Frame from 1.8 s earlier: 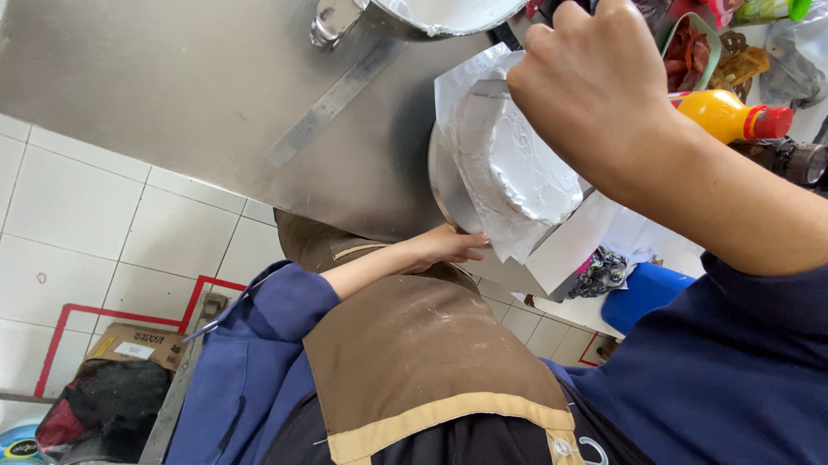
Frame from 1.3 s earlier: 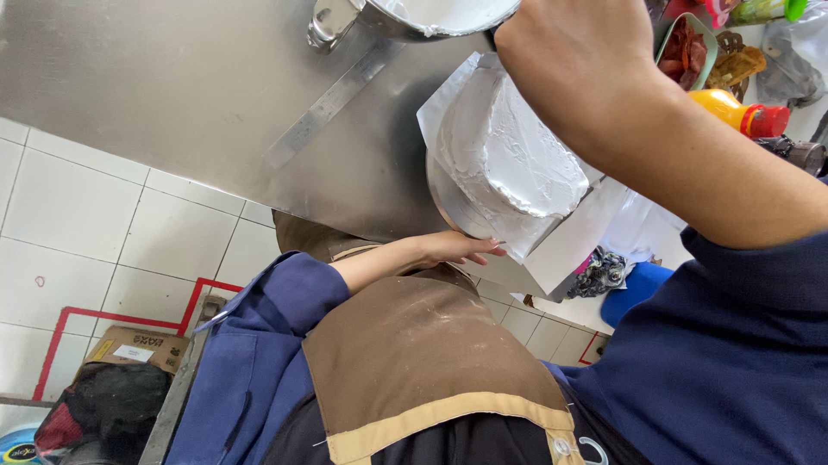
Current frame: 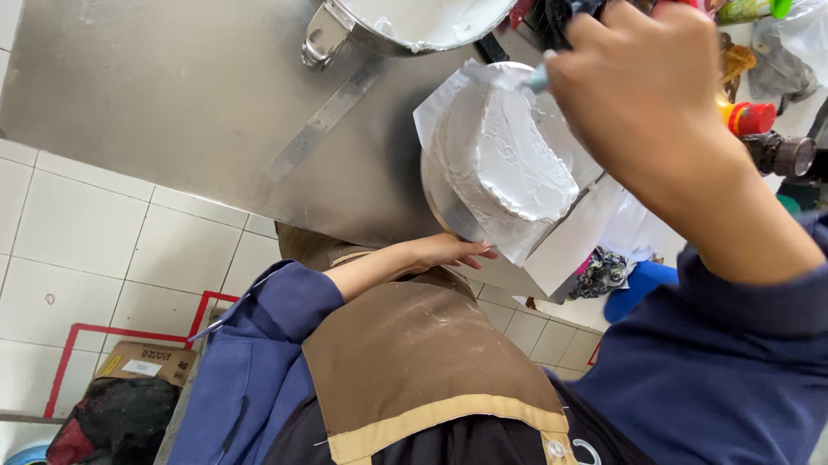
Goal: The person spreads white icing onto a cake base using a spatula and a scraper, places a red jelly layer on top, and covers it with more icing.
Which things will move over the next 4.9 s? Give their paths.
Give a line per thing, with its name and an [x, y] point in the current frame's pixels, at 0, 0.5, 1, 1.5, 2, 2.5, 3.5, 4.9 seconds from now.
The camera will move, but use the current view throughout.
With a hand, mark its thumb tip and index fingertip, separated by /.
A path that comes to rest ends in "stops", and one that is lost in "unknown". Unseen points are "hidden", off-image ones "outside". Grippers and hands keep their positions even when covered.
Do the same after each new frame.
offset spatula with light blue handle: [528, 80] [492, 73] [480, 113] [483, 146] [499, 174] [502, 194] [501, 197] [496, 187]
half-round white iced cake on plastic sheet: [510, 151] [509, 149] [510, 159] [510, 134] [521, 134] [530, 145] [531, 153] [532, 152]
round metal cake turntable: [492, 172] [492, 171] [492, 170] [491, 163] [495, 162] [502, 158] [506, 158] [509, 156]
left hand: [488, 245]/[494, 256] [488, 244]/[492, 247] [483, 242]/[489, 247] [478, 236]/[475, 229] [457, 195]/[465, 223] [440, 168]/[449, 205] [445, 177]/[436, 177] [443, 153]/[445, 155]
right hand: [571, 78]/[579, 82] [548, 48]/[538, 45] [550, 104]/[553, 112] [536, 169]/[543, 169] [543, 196]/[552, 197] [542, 225]/[552, 223] [542, 227]/[558, 218] [535, 221]/[553, 213]

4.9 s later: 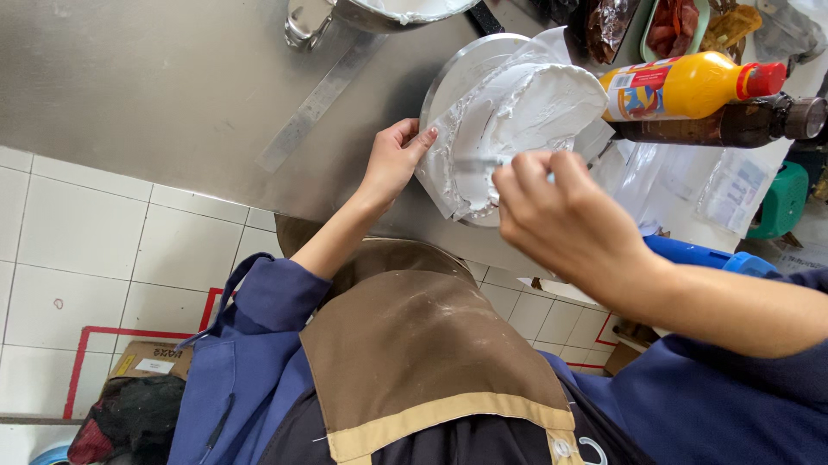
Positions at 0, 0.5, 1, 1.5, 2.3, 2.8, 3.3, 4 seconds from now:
offset spatula with light blue handle: [489, 164] [480, 194] [510, 241] [607, 35] [644, 143] [615, 182] [548, 205] hidden
half-round white iced cake on plastic sheet: [530, 125] [527, 132] [521, 138] [518, 130] [516, 138] [512, 146] [516, 145] [522, 148]
round metal cake turntable: [506, 130] [505, 133] [503, 138] [493, 133] [496, 144] [493, 152] stops
left hand: [436, 130]/[439, 132] [435, 123]/[439, 123] [435, 117]/[441, 120] [415, 152]/[421, 142] [412, 139]/[423, 136] [410, 128]/[421, 129] [420, 150]/[426, 143] [422, 120]/[421, 91]
right hand: [531, 199]/[550, 189] [529, 229]/[544, 223] [570, 268]/[569, 260] [641, 75]/[662, 30] [654, 172]/[669, 151] [624, 206]/[640, 194] [587, 232]/[576, 204] [509, 179]/[524, 174]

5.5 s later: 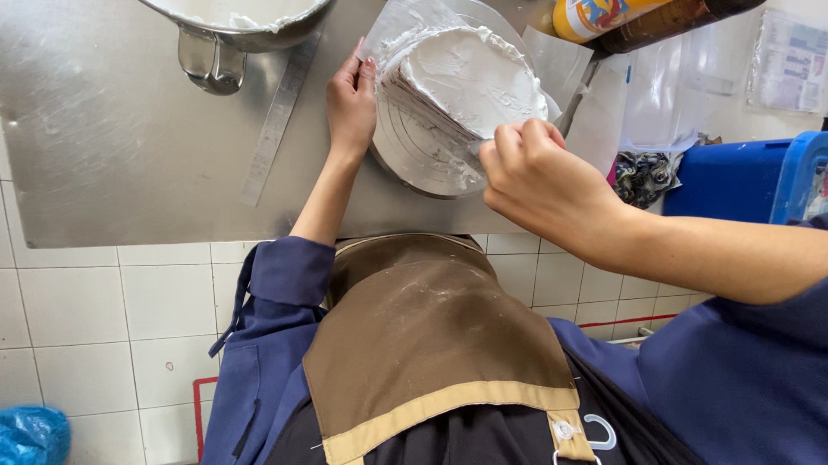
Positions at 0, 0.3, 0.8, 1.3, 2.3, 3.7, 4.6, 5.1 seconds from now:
offset spatula with light blue handle: hidden [493, 160] [535, 192] outside hidden [516, 168] [466, 100] [463, 104]
half-round white iced cake on plastic sheet: [468, 85] [468, 88] [468, 99] [466, 100] [452, 106] stops
left hand: [370, 59]/[362, 36] [368, 58]/[362, 36] [368, 56]/[363, 35] [369, 49]/[365, 30] [375, 37]/[376, 35] [370, 48]/[373, 39] [371, 57]/[375, 49] [369, 57]/[372, 48]
right hand: [531, 167]/[553, 168] [548, 175]/[565, 174] [584, 202]/[593, 198] outside [450, 94]/[455, 76] [570, 187]/[559, 169] [497, 118]/[492, 101] [494, 124]/[490, 106]

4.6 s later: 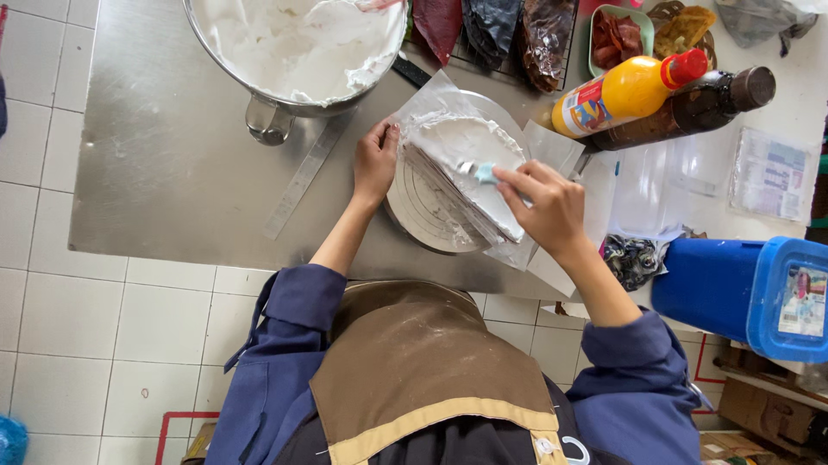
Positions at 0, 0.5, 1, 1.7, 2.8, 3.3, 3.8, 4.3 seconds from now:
offset spatula with light blue handle: [474, 169] [471, 173] [476, 173] [481, 116] hidden hidden [413, 163] [502, 219]
half-round white iced cake on plastic sheet: [466, 171] [466, 171] [466, 171] [465, 170] [405, 177] stops
round metal cake turntable: [455, 173] [455, 173] [455, 173] [453, 170] [436, 180] stops
left hand: [396, 126]/[399, 120] [394, 126]/[397, 119] [392, 128]/[394, 121] [385, 134]/[389, 124] stops
right hand: [498, 186]/[495, 172] [495, 191]/[493, 176] [497, 190]/[496, 173] [501, 116]/[512, 105] [443, 127]/[441, 129] [434, 159]/[437, 152] [462, 183]/[469, 180] [549, 214]/[545, 206]

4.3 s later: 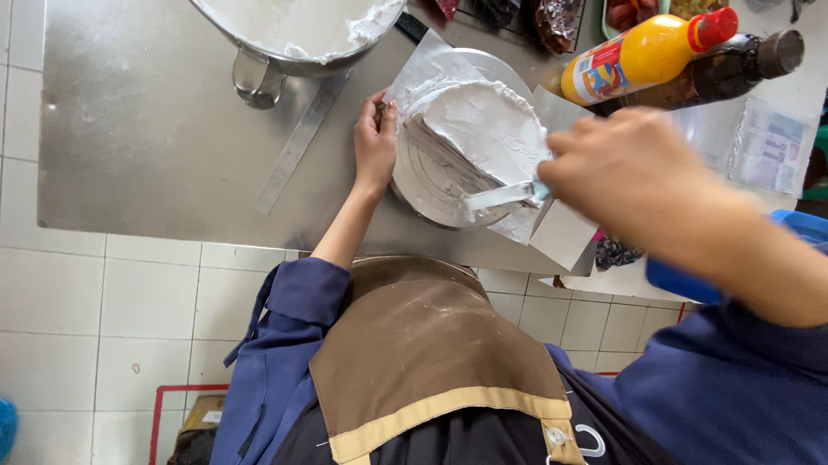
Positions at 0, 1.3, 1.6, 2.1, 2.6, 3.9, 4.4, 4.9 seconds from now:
offset spatula with light blue handle: [524, 191] [455, 189] [508, 182] [518, 172] [569, 152] [522, 176] [509, 186] [525, 162]
half-round white iced cake on plastic sheet: [479, 137] [498, 118] [494, 124] [488, 123] [489, 126] [491, 125] [492, 122] [489, 131]
round metal cake turntable: [463, 142] [480, 134] stops
left hand: [392, 105]/[392, 92] [386, 177]/[388, 168] [390, 183]/[390, 169] [393, 191]/[393, 177] [396, 194]/[394, 181] [385, 173]/[388, 170] [376, 140]/[381, 138] [380, 107]/[383, 101]
right hand: [576, 186]/[572, 177] [476, 221]/[481, 209] [517, 212]/[526, 200] [527, 201]/[535, 191] [582, 178]/[590, 168] [552, 196]/[553, 182] [543, 205]/[543, 191] [553, 182]/[554, 169]

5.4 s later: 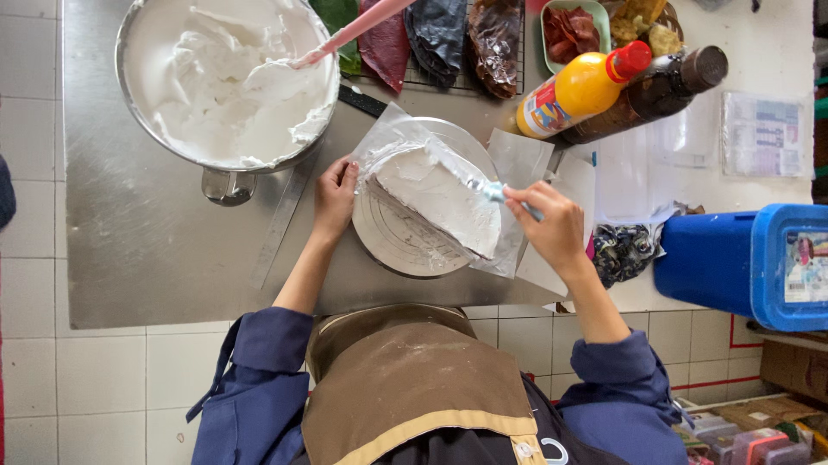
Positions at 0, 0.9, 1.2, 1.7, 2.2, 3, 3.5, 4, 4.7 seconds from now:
offset spatula with light blue handle: [481, 186] [470, 171] [453, 203] [469, 218] [473, 218] [476, 254] [484, 245] [368, 161] [523, 191]
half-round white iced cake on plastic sheet: [436, 196] [438, 200] [439, 199] [439, 201] [439, 198] [439, 197] [440, 194] [452, 183] [428, 177]
left hand: [355, 163]/[361, 157] [375, 132]/[375, 129] [381, 127]/[378, 125] [383, 125]/[379, 124] [379, 126]/[376, 125] [369, 131]/[369, 134] [354, 158]/[357, 165] [348, 186]/[353, 193] [356, 243]/[365, 238]
right hand: [506, 200]/[506, 188] [495, 187]/[493, 177] [487, 209]/[480, 198] [498, 230]/[495, 219] [496, 238]/[494, 225] [506, 267]/[505, 254] [505, 266]/[503, 255] [398, 201]/[398, 175] [549, 222]/[540, 214]

